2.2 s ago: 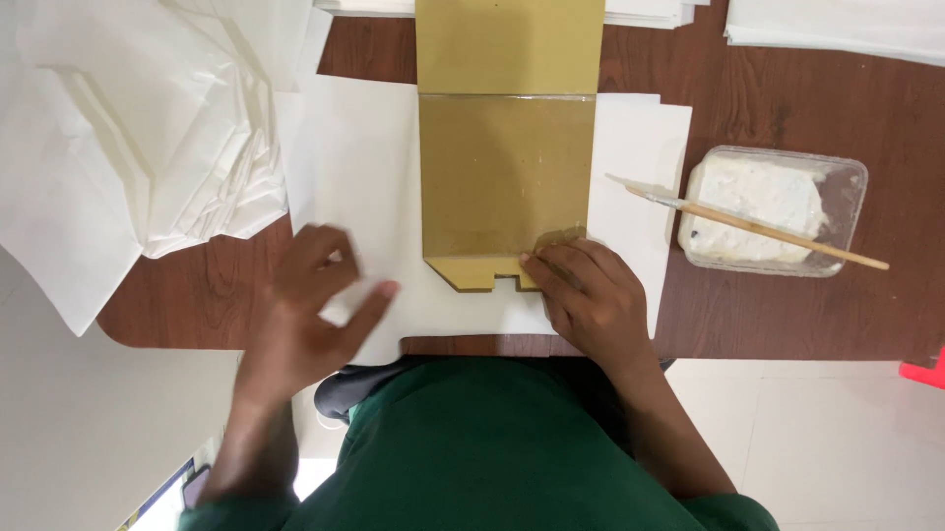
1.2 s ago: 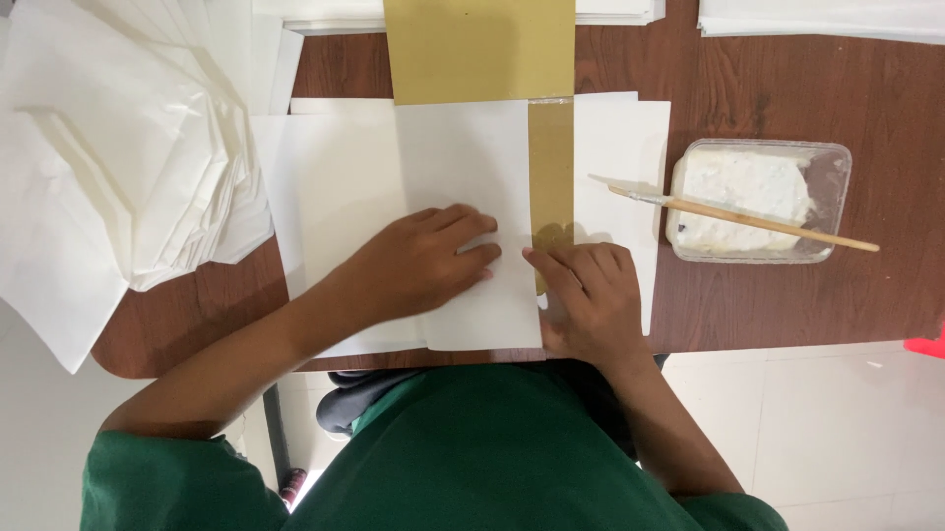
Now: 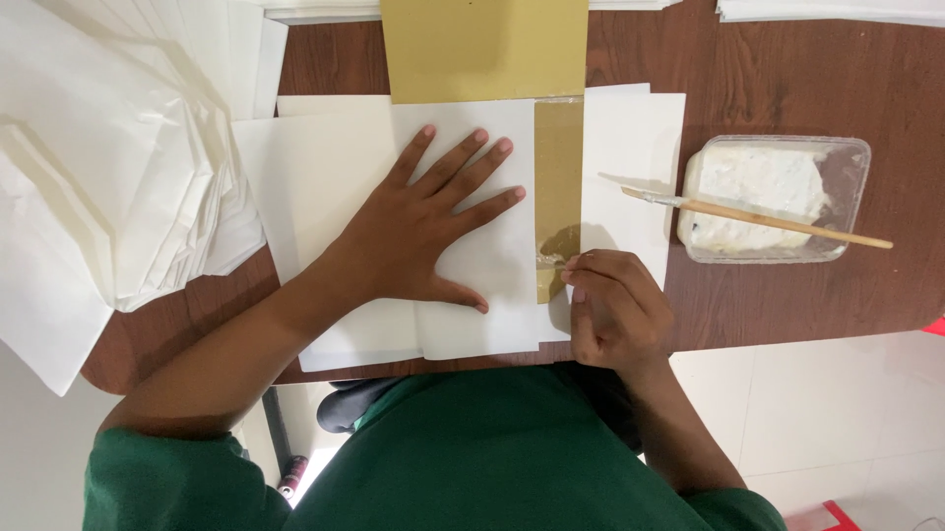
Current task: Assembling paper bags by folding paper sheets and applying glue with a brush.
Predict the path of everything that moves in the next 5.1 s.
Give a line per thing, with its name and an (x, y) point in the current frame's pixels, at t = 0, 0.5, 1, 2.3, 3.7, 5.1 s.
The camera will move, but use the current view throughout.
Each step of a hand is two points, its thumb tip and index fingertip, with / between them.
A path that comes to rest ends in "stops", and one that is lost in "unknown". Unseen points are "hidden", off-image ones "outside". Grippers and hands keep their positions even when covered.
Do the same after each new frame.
left hand: (492, 315)/(522, 189) (495, 311)/(526, 192) (512, 299)/(528, 185) (444, 184)/(509, 165) (480, 198)/(512, 164) (494, 216)/(511, 167)
right hand: (586, 283)/(570, 279) (566, 281)/(556, 274) (564, 284)/(554, 280) (540, 284)/(545, 273) (560, 325)/(554, 325) (623, 286)/(638, 300)

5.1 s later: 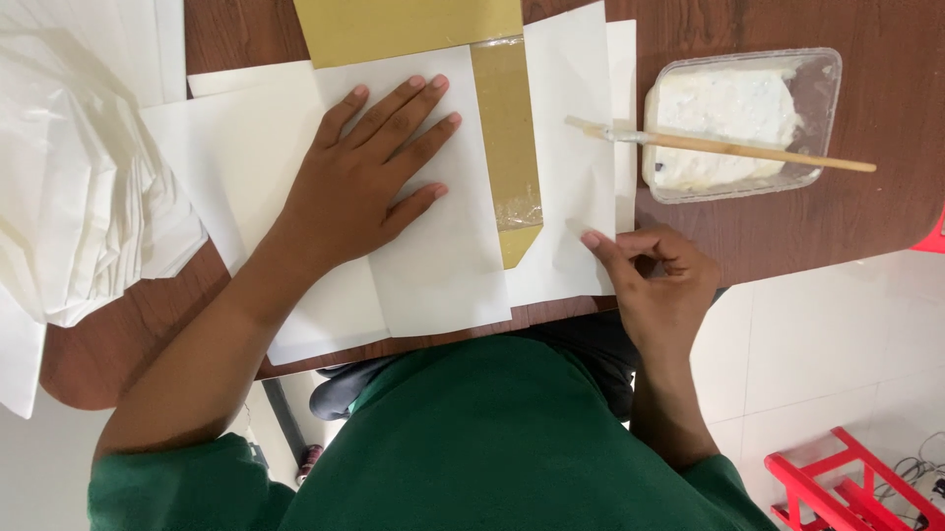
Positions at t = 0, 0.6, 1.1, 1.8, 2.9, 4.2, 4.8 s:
white paper sheet: (475, 180) (475, 180) (471, 179) (481, 177) (462, 169) (486, 156) (470, 175)
wooden glue brush: (729, 149) (729, 149) (729, 149) (729, 149) (729, 149) (766, 123) (767, 123)
left hand: (443, 176)/(454, 119) (442, 176)/(454, 121) (443, 177)/(454, 124) (563, 225)/(539, 224) (537, 231)/(532, 252) (547, 238)/(501, 258) (543, 248)/(508, 272)
right hand: (590, 234)/(608, 247) (628, 225)/(635, 275) (601, 231)/(593, 240) (563, 248)/(575, 219) (685, 201)/(687, 188) (799, 125)/(816, 118) (607, 157)/(657, 84)

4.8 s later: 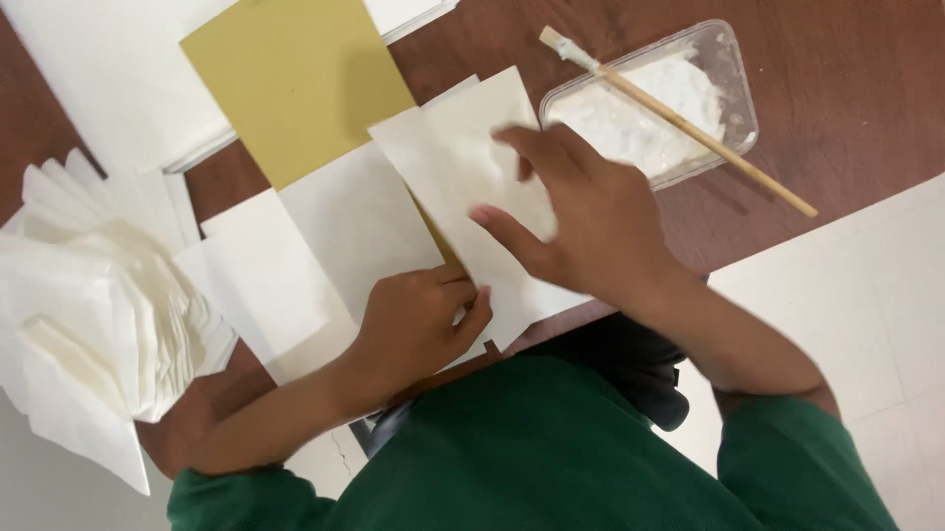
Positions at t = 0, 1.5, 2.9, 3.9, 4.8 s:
white paper sheet: (413, 243) (427, 250) (416, 252) (389, 267) (386, 268)
left hand: (486, 290)/(467, 317) (474, 239)/(459, 180) (474, 234)/(439, 187) (424, 199)/(433, 202) (424, 201)/(436, 204)
right hand: (477, 211)/(505, 138) (481, 206)/(506, 138) (494, 184)/(529, 207) (437, 217)/(449, 219) (430, 227)/(442, 207)

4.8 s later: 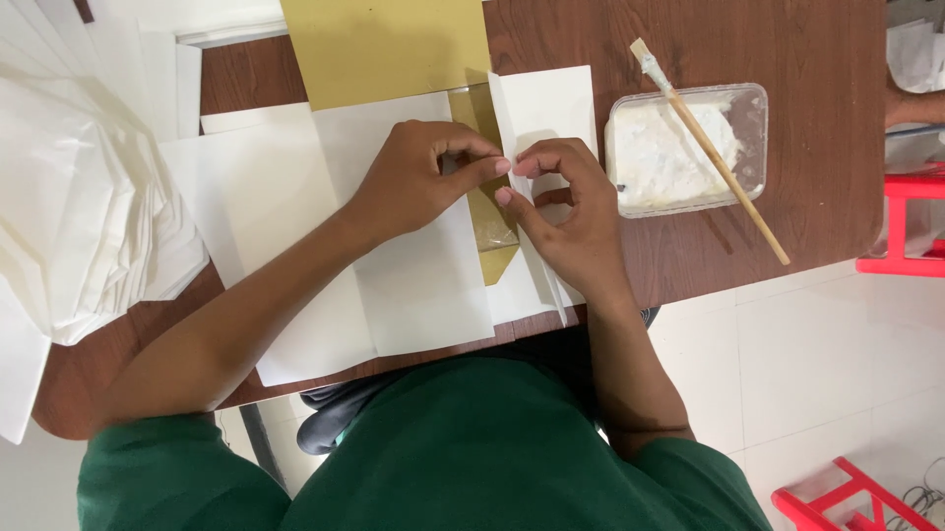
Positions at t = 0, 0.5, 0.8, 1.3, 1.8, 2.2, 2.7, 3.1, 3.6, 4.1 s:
left hand: (502, 162)/(506, 170) (498, 161)/(503, 168) (496, 161)/(503, 165) (493, 158)/(502, 168) (473, 145)/(469, 173) (480, 161)/(482, 172) (492, 153)/(501, 158) (501, 156)/(511, 158) (501, 163)/(507, 164) (485, 154)/(483, 169)
right hand: (498, 190)/(517, 174) (500, 186)/(519, 171) (503, 184)/(520, 171) (500, 184)/(519, 172) (580, 187)/(580, 158) (501, 213)/(535, 173) (497, 195)/(511, 176) (497, 186)/(512, 171) (499, 183)/(515, 170) (587, 180)/(598, 136)

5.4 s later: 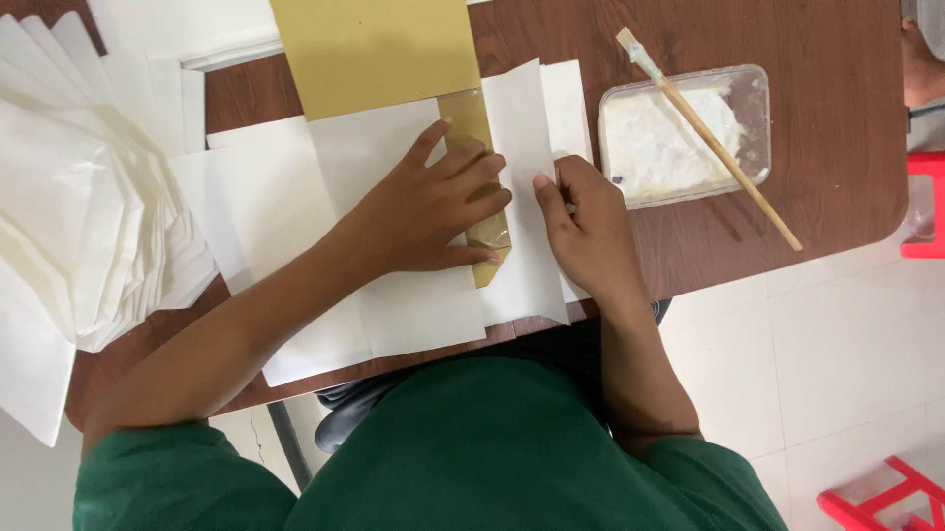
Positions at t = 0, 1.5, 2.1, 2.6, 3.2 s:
white paper sheet: (443, 215) (417, 211) (418, 210) (402, 214) (403, 214)
left hand: (492, 257)/(493, 198) (414, 205)/(404, 124) (413, 204)/(402, 125) (413, 204)/(405, 143) (413, 202)/(404, 138)
right hand: (541, 173)/(563, 209) (508, 180)/(520, 209) (513, 177)/(529, 209) (439, 194)/(450, 213) (435, 207)/(456, 225)

